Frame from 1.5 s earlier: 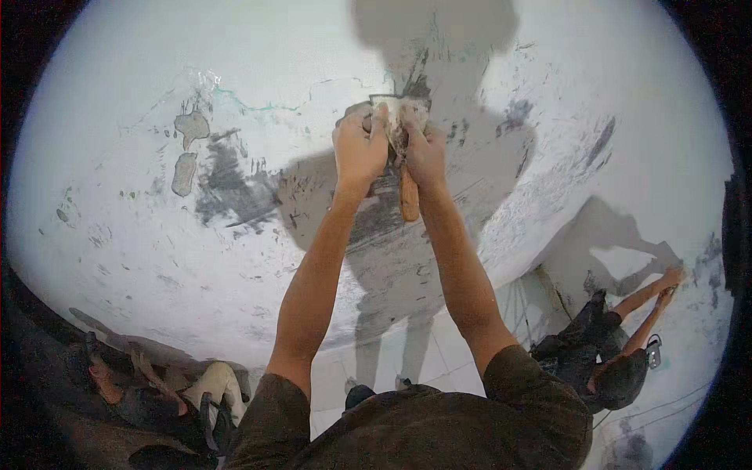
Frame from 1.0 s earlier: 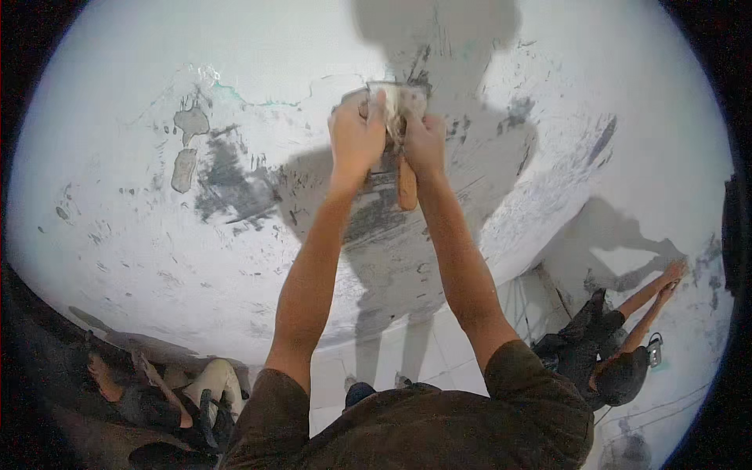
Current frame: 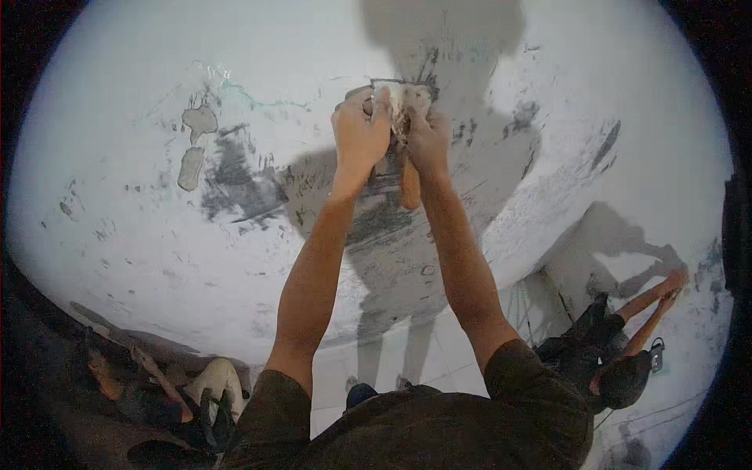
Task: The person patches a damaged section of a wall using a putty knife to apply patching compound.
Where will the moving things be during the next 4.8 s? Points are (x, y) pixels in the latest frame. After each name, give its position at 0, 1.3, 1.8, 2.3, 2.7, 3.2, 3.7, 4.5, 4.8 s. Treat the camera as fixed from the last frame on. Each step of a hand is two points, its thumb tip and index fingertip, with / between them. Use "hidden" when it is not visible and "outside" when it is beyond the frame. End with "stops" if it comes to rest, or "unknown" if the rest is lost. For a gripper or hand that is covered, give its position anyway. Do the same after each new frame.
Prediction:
wide putty knife with orange wooden handle: (403, 137) (417, 140) (420, 146) (400, 287) (411, 374) (409, 469) outside outside outside
small scraper with dark handle: hidden hidden hidden hidden (366, 395) outside outside outside outside
left hand: (384, 93)/(377, 117) (397, 100)/(390, 120) (401, 100)/(398, 118) (381, 260)/(382, 271) (373, 382)/(377, 386) (344, 465)/outside outside outside outside
right hand: (411, 98)/(398, 123) (419, 103)/(412, 124) (427, 101)/(413, 125) (395, 271)/(396, 264) (410, 381)/(411, 381) outside outside outside outside

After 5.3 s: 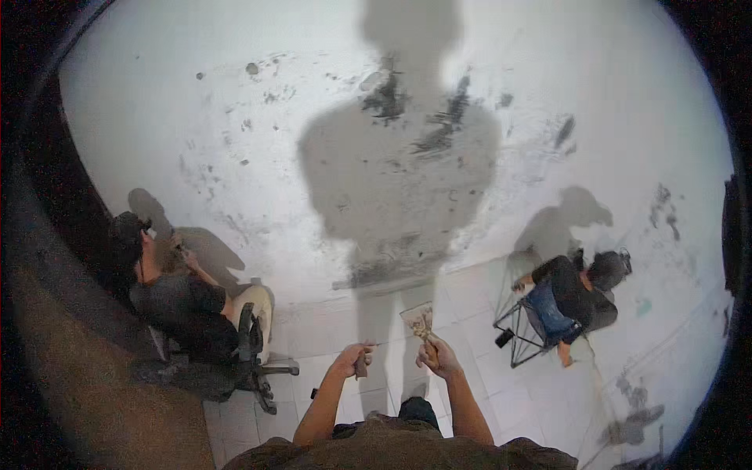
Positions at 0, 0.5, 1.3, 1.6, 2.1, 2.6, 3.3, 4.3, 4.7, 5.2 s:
wide putty knife with orange wooden handle: (423, 331) (427, 284) (438, 146) (435, 108) (439, 98) (440, 101) (438, 106) (438, 98) (435, 102) (432, 102)
small scraper with dark handle: (361, 361) (407, 297) (424, 141) hidden hidden hidden hidden hidden hidden hidden
left hand: (369, 341)/(374, 345) (421, 273)/(421, 281) (431, 133)/(428, 143) (430, 93)/(425, 101) (433, 82)/(430, 91) (435, 85)/(433, 93) (433, 88)/(430, 96) (434, 82)/(431, 88) (431, 85)/(428, 94) (428, 84)/(424, 91)
right hand: (430, 340)/(427, 346) (433, 287)/(425, 285) (436, 135)/(431, 142) (436, 96)/(430, 102) (438, 88)/(433, 95) (441, 88)/(436, 96) (440, 92)/(434, 99) (439, 86)/(433, 95) (435, 89)/(430, 96) (434, 88)/(429, 90)

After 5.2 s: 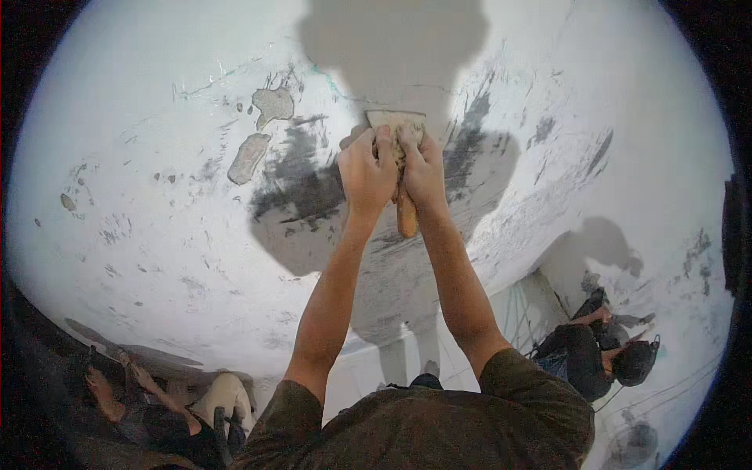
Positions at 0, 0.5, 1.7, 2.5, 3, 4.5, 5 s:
wide putty knife with orange wooden handle: (401, 168) (398, 162) (411, 191) (391, 198) (388, 194) (412, 198) (414, 225)
left hand: (388, 129)/(382, 143) (383, 119)/(378, 135) (399, 149)/(392, 169) (378, 163)/(376, 179) (371, 157)/(368, 179) (398, 161)/(393, 188) (396, 201)/(394, 232)
right hand: (404, 131)/(394, 132) (402, 124)/(390, 128) (424, 160)/(417, 173) (402, 204)/(399, 207) (396, 169)/(387, 171) (421, 233)/(412, 239) (429, 256)/(422, 263)

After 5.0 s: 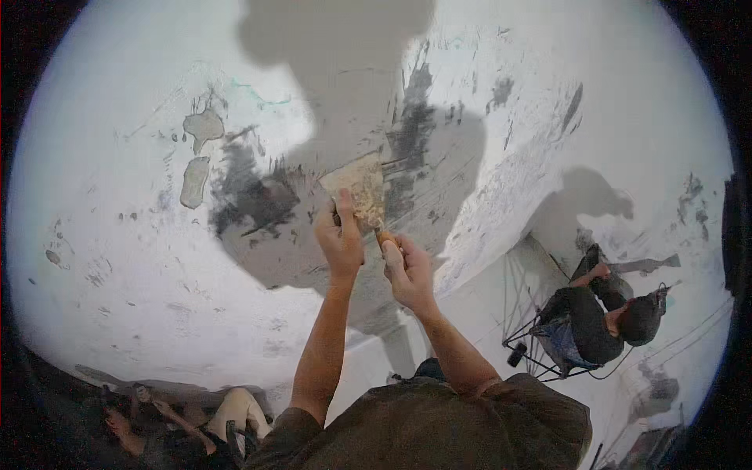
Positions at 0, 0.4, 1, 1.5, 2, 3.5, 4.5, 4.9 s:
wide putty knife with orange wooden handle: (370, 214) (380, 209) (384, 212) (381, 222) (381, 230) (362, 148) (368, 151) (355, 153)
small scraper with dark handle: hidden (354, 212) (356, 215) (356, 222) (357, 228) (332, 144) hidden hidden
left hand: (345, 193)/(351, 224) (375, 187)/(372, 220) (377, 194)/(374, 219) (379, 206)/(369, 227) (379, 211)/(376, 228) (342, 114)/(341, 143) (346, 117)/(350, 137) (329, 120)/(335, 134)
right hand: (391, 242)/(387, 251) (395, 241)/(392, 247) (393, 236)/(392, 242) (399, 229)/(395, 236) (394, 216)/(387, 227) (359, 112)/(366, 136) (365, 117)/(363, 131) (353, 114)/(346, 128)

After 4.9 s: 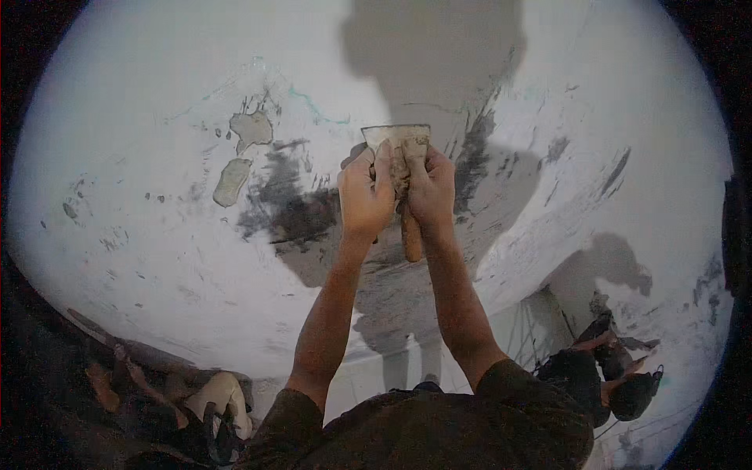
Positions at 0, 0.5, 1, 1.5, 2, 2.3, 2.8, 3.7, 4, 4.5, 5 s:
wide putty knife with orange wooden handle: (403, 188) (404, 193) (403, 192) (402, 188) (408, 187) (406, 189) (383, 335) (448, 302) (423, 254) (409, 173) (424, 178)
small scraper with dark handle: hidden hidden hidden hidden hidden hidden hidden (428, 317) (388, 259) hidden hidden
left hand: (385, 151)/(387, 165) (389, 150)/(390, 166) (392, 150)/(390, 171) (388, 145)/(378, 164) (394, 144)/(390, 165) (393, 157)/(384, 156) (367, 328)/(364, 320) (439, 298)/(435, 313) (404, 239)/(395, 258) (403, 142)/(392, 164) (416, 146)/(411, 156)
right hand: (409, 147)/(398, 159) (414, 147)/(397, 157) (415, 148)/(398, 157) (416, 143)/(400, 153) (419, 147)/(405, 161) (411, 155)/(410, 157) (381, 336)/(371, 333) (450, 319)/(457, 285) (425, 274)/(430, 241) (412, 187)/(416, 151) (422, 194)/(432, 153)

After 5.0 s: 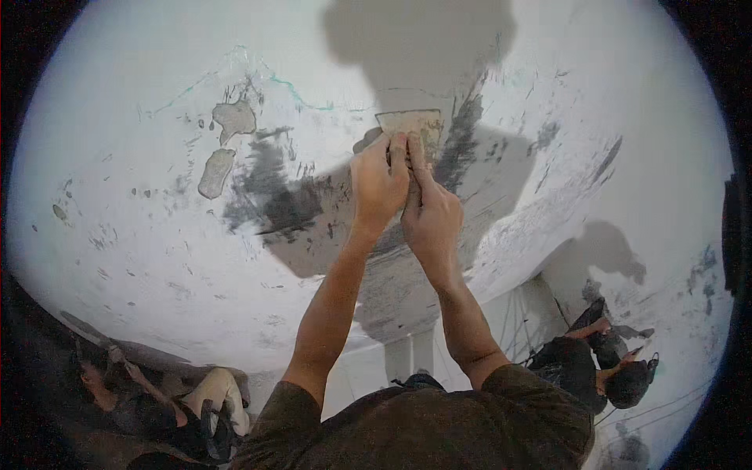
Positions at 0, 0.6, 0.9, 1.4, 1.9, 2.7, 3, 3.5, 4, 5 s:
wide putty knife with orange wooden handle: (410, 164) (405, 164) (410, 158) (425, 151) (426, 152) (414, 152) (419, 153) (415, 146) (420, 162) (426, 155)
left hand: (401, 132)/(396, 143) (393, 132)/(391, 149) (402, 122)/(397, 138) (418, 116)/(414, 132) (420, 119)/(416, 130) (407, 115)/(396, 138) (413, 117)/(402, 141) (409, 114)/(396, 142) (414, 117)/(396, 152) (418, 115)/(406, 133)
right hand: (408, 181)/(418, 138) (408, 176)/(412, 139) (411, 174)/(419, 132) (430, 160)/(435, 126) (430, 162)/(435, 128) (415, 165)/(439, 120) (417, 167)/(438, 124) (411, 163)/(431, 116) (415, 168)/(437, 122) (424, 163)/(443, 121)

